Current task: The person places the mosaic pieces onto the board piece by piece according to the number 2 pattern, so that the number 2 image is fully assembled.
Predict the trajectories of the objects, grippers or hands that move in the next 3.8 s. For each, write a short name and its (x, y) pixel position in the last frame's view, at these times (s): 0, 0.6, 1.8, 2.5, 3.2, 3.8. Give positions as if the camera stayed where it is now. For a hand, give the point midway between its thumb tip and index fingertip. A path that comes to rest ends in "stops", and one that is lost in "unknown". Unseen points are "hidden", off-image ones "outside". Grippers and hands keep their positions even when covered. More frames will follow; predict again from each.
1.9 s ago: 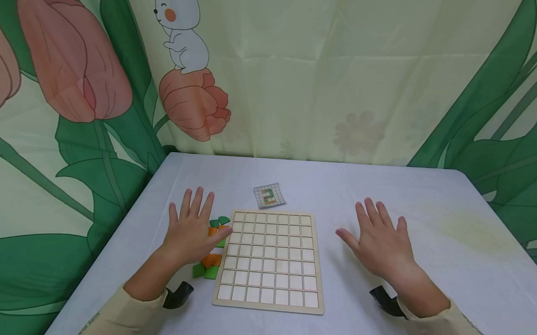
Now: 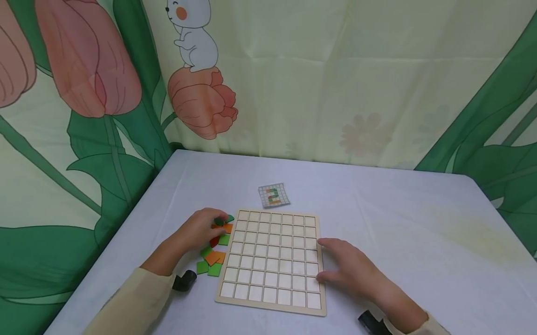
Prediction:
orange square tile: (228, 228) (227, 228) (227, 229) (227, 226) (245, 225) (260, 226)
left hand: (229, 228) (230, 229) (229, 230) (230, 230) (248, 228) (264, 227)

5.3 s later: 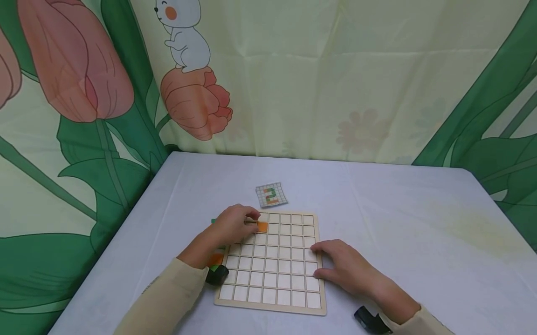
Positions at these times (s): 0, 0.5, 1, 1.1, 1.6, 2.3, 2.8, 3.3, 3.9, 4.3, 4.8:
orange square tile: hidden hidden hidden hidden (213, 232) (211, 232) (215, 229) (237, 226) (256, 225) (263, 226) (270, 228)
left hand: (262, 225) (243, 220) (223, 224) (220, 226) (214, 232) (211, 231) (215, 230) (239, 225) (257, 225) (265, 225) (272, 228)

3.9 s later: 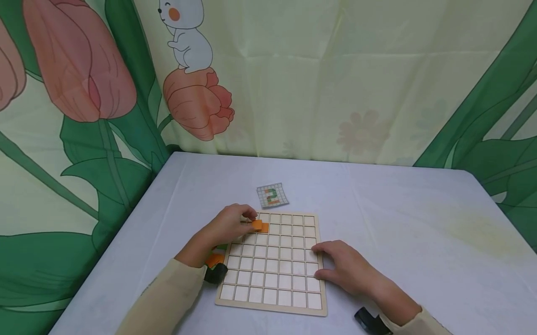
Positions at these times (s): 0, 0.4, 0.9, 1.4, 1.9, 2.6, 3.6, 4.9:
orange square tile: (257, 225) (264, 226) (271, 228) stops
dark green quarter-circle tile: (227, 219) (227, 219) (227, 219) (227, 219) (227, 219) hidden (227, 219) (243, 217)
left hand: (258, 225) (267, 225) (273, 228) (276, 228) (275, 228) (248, 223) (230, 219) (245, 215)

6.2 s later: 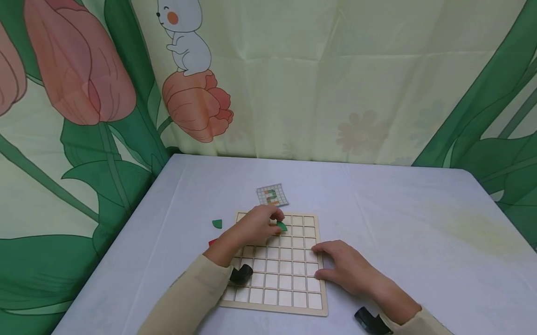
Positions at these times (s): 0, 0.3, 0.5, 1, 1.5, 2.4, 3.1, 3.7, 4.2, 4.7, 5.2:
left hand: (286, 227) (289, 228) (290, 229) (291, 232) (285, 232) (251, 229) (230, 230) (223, 236) (224, 245) (224, 244) (226, 236)

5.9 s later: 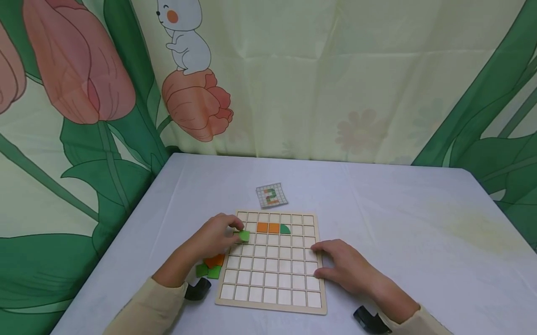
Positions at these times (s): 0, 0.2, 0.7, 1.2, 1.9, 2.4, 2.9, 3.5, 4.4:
light green square tile: (244, 236) (250, 238) (266, 240) (277, 242) (284, 241) stops
left hand: (245, 237) (251, 238) (267, 241) (278, 242) (285, 242) (287, 240) (271, 234) (245, 223) (223, 222)

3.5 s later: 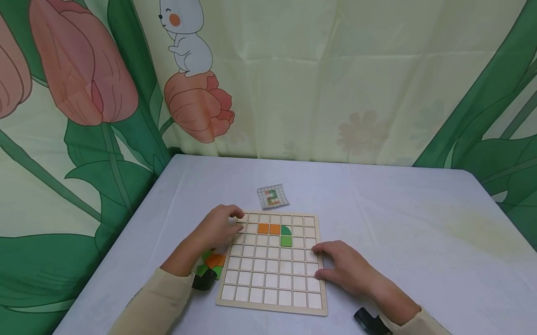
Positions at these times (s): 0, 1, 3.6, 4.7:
dark green quarter-circle tile: (218, 222) (218, 221) (263, 243) (281, 252)
left hand: (246, 224) (224, 223) (264, 246) (282, 254)

